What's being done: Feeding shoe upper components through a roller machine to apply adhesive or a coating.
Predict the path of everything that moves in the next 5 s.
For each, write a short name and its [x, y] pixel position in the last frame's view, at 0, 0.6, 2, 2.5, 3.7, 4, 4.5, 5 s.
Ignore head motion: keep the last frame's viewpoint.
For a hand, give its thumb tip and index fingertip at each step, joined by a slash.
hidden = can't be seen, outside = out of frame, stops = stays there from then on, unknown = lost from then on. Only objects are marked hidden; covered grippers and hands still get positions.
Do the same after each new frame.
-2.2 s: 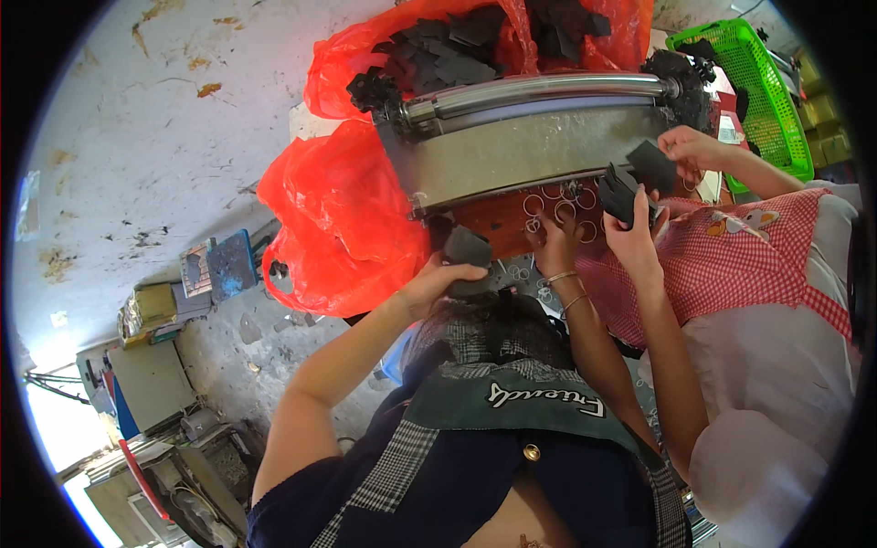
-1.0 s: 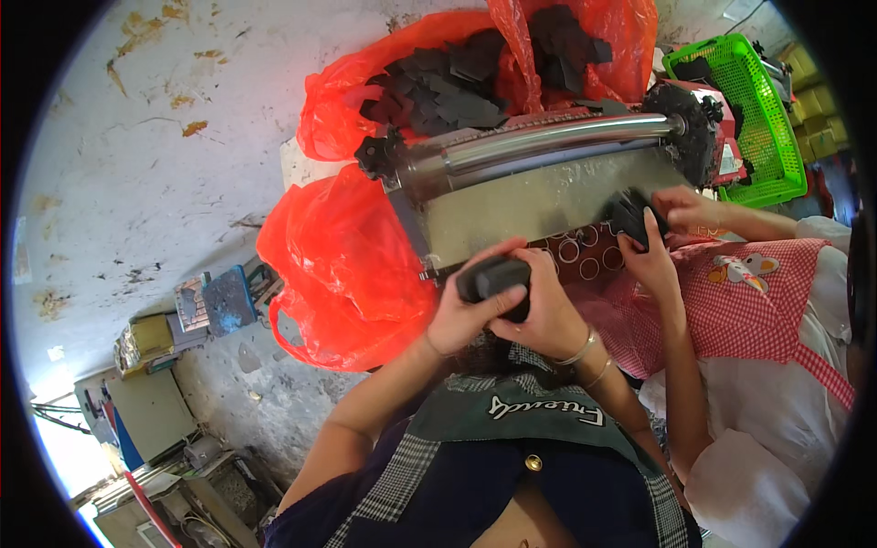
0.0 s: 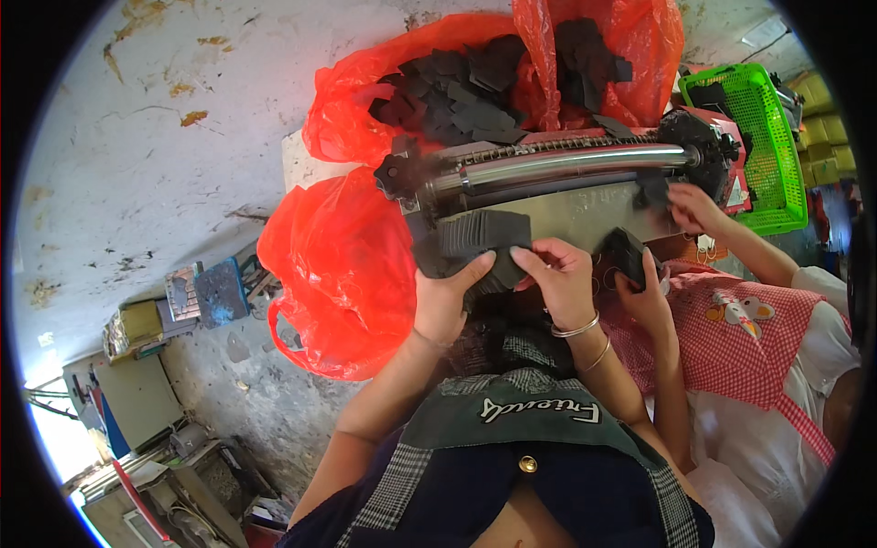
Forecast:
stack of black shoe upper pieces: [477, 244] [473, 251] [478, 248] [478, 254] [480, 255] [480, 253] [472, 260] [476, 262]
left hand: [487, 263]/[474, 233] [483, 274]/[475, 243] [475, 272]/[474, 247] [478, 274]/[475, 250] [486, 271]/[483, 250] [485, 267]/[481, 247] [482, 274]/[479, 253] [482, 279]/[475, 254]
right hand: [521, 251]/[515, 251] [531, 195]/[527, 205] [521, 245]/[516, 257] [525, 250]/[525, 266] [523, 247]/[525, 263] [533, 223]/[527, 235] [545, 119]/[550, 116] [492, 142]/[483, 116]

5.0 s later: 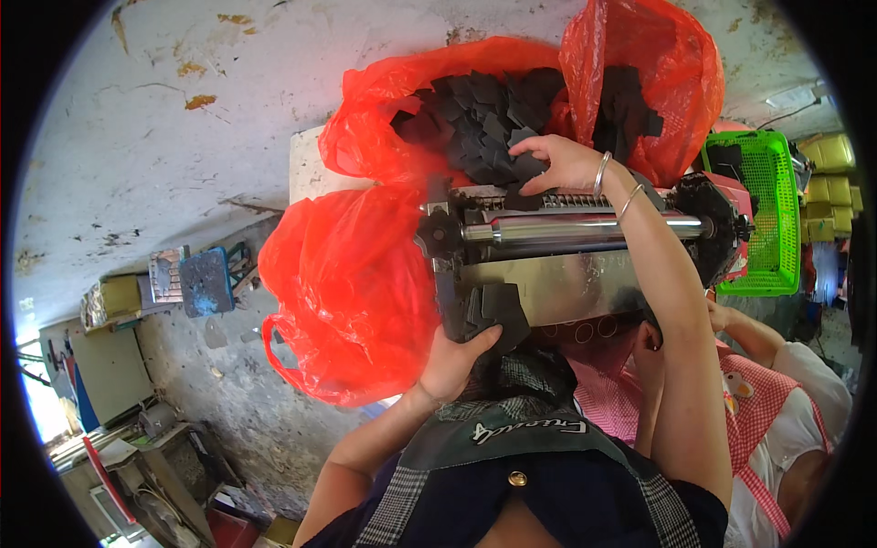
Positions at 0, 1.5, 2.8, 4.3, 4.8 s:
left hand: [497, 332]/[493, 306] [498, 332]/[492, 308] [500, 318]/[496, 292] [502, 312]/[500, 292] [502, 324]/[501, 295]
right hand: [522, 188]/[514, 155] [523, 176]/[500, 166] [528, 312]/[525, 320] [517, 320]/[522, 321] [529, 302]/[526, 308]

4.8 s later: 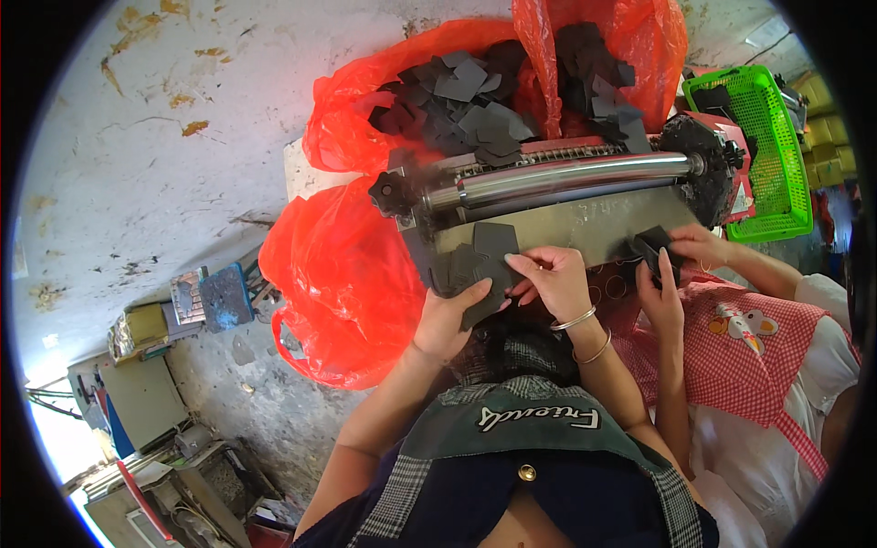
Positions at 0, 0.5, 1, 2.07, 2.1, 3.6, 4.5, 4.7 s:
left hand: [485, 284]/[482, 256] [485, 282]/[482, 257] [479, 278]/[475, 252] [492, 280]/[490, 263] [492, 281]/[489, 264] [477, 291]/[483, 259] [491, 288]/[487, 268] [492, 290]/[489, 277]
right hand: [511, 259]/[512, 268] [527, 247]/[527, 266] [523, 234]/[523, 254] [511, 256]/[516, 270] [503, 270]/[510, 282] [513, 117]/[513, 107] [523, 229]/[524, 248] [518, 234]/[522, 242]

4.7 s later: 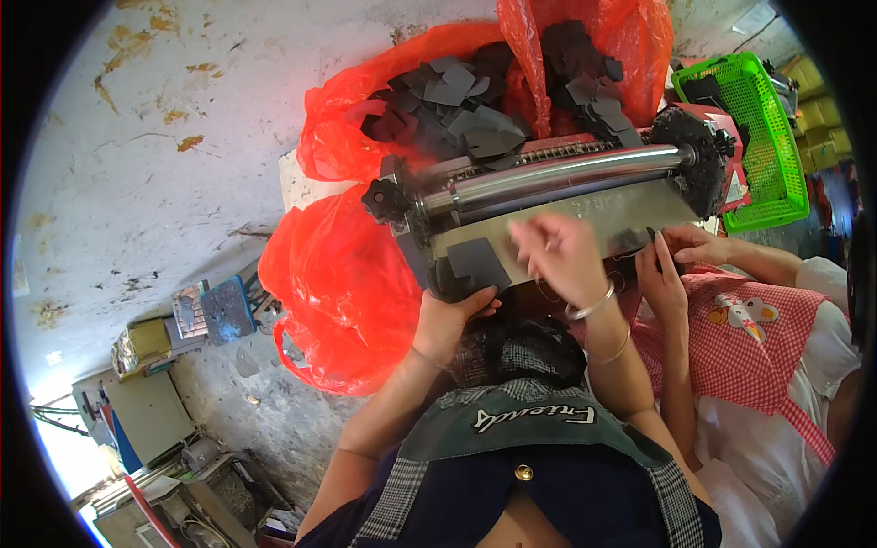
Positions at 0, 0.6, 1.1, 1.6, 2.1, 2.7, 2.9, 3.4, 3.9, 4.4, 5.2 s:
stack of black shoe upper pieces: [469, 270] [470, 276] [474, 267] [473, 247] [466, 267] [460, 263] [465, 268] [463, 268] [468, 269] [470, 269] [462, 272]
left hand: [490, 291]/[487, 278] [483, 298]/[482, 284] [485, 295]/[492, 277] [484, 274]/[483, 250] [482, 280]/[483, 266] [468, 277]/[466, 263] [470, 286]/[471, 269] [468, 286]/[467, 266] [472, 286]/[473, 265] [472, 286]/[475, 267] [483, 289]/[483, 273]
right hand: [514, 233]/[518, 241] [499, 160]/[499, 143] [466, 83]/[451, 51] [511, 226]/[522, 243] [498, 272]/[502, 279] [503, 265]/[499, 267] [512, 269]/[508, 270] [501, 260]/[506, 274] [509, 257]/[508, 268] [509, 259]/[509, 268] [496, 269]/[502, 274]

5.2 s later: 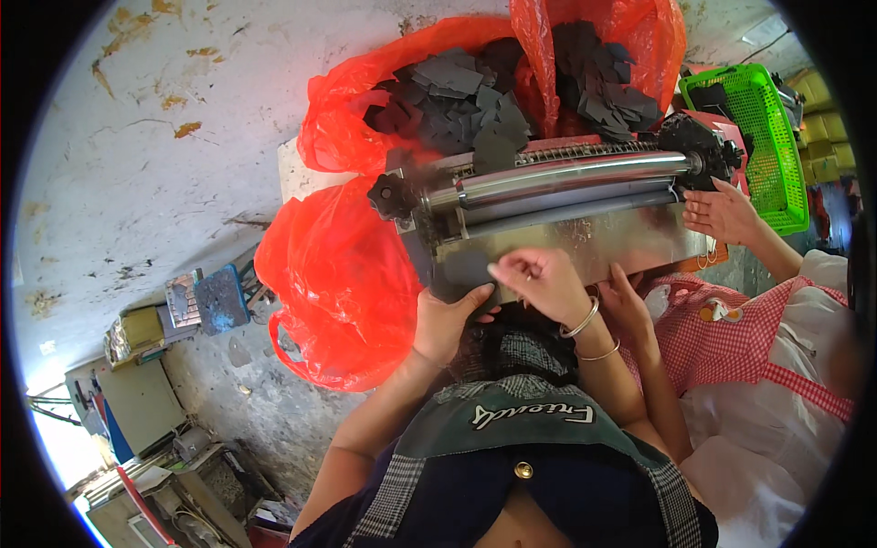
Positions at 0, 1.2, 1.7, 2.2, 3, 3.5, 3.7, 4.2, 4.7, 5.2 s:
stack of black shoe upper pieces: [463, 271] [465, 271] [462, 278] [487, 307] [482, 315] [473, 278] [473, 274] [470, 275] [460, 274] [463, 271]
left hand: [484, 289]/[485, 273] [491, 283]/[489, 270] [475, 271]/[483, 274] [465, 332]/[463, 318] [503, 312]/[510, 282] [491, 301]/[484, 266] [484, 288]/[475, 264] [475, 288]/[468, 263] stops
right hand: [498, 270]/[504, 275] [521, 234]/[519, 249] [492, 287]/[501, 294] [509, 331]/[514, 316] [523, 371]/[521, 339] [514, 294]/[509, 286] [521, 270]/[510, 275] [534, 255]/[531, 263] [538, 243]/[535, 254] [549, 224]/[545, 236]

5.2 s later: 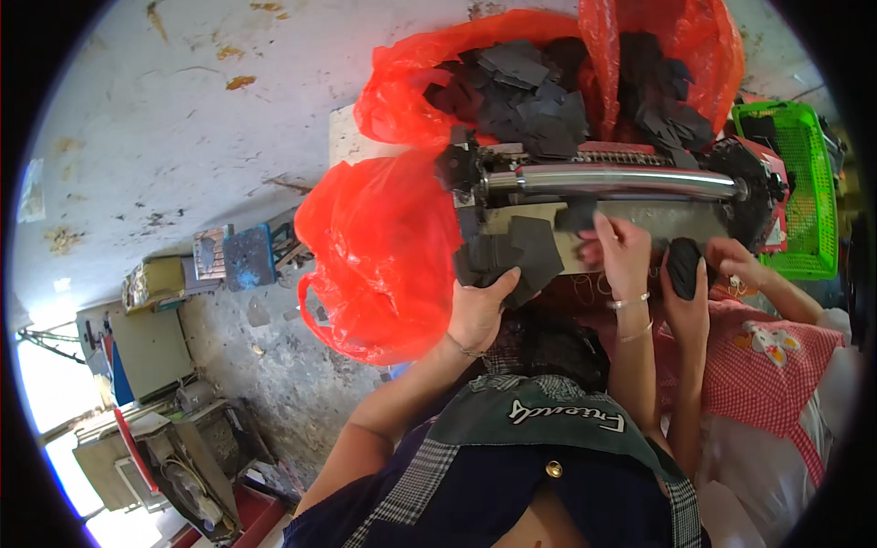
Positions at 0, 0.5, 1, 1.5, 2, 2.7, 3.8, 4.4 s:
right hand: [598, 224]/[591, 236] [584, 249]/[576, 256] [568, 259]/[563, 264] [568, 246]/[568, 264] [591, 234]/[587, 247] [581, 227]/[580, 242] [509, 132]/[540, 93] [575, 80]/[573, 62]

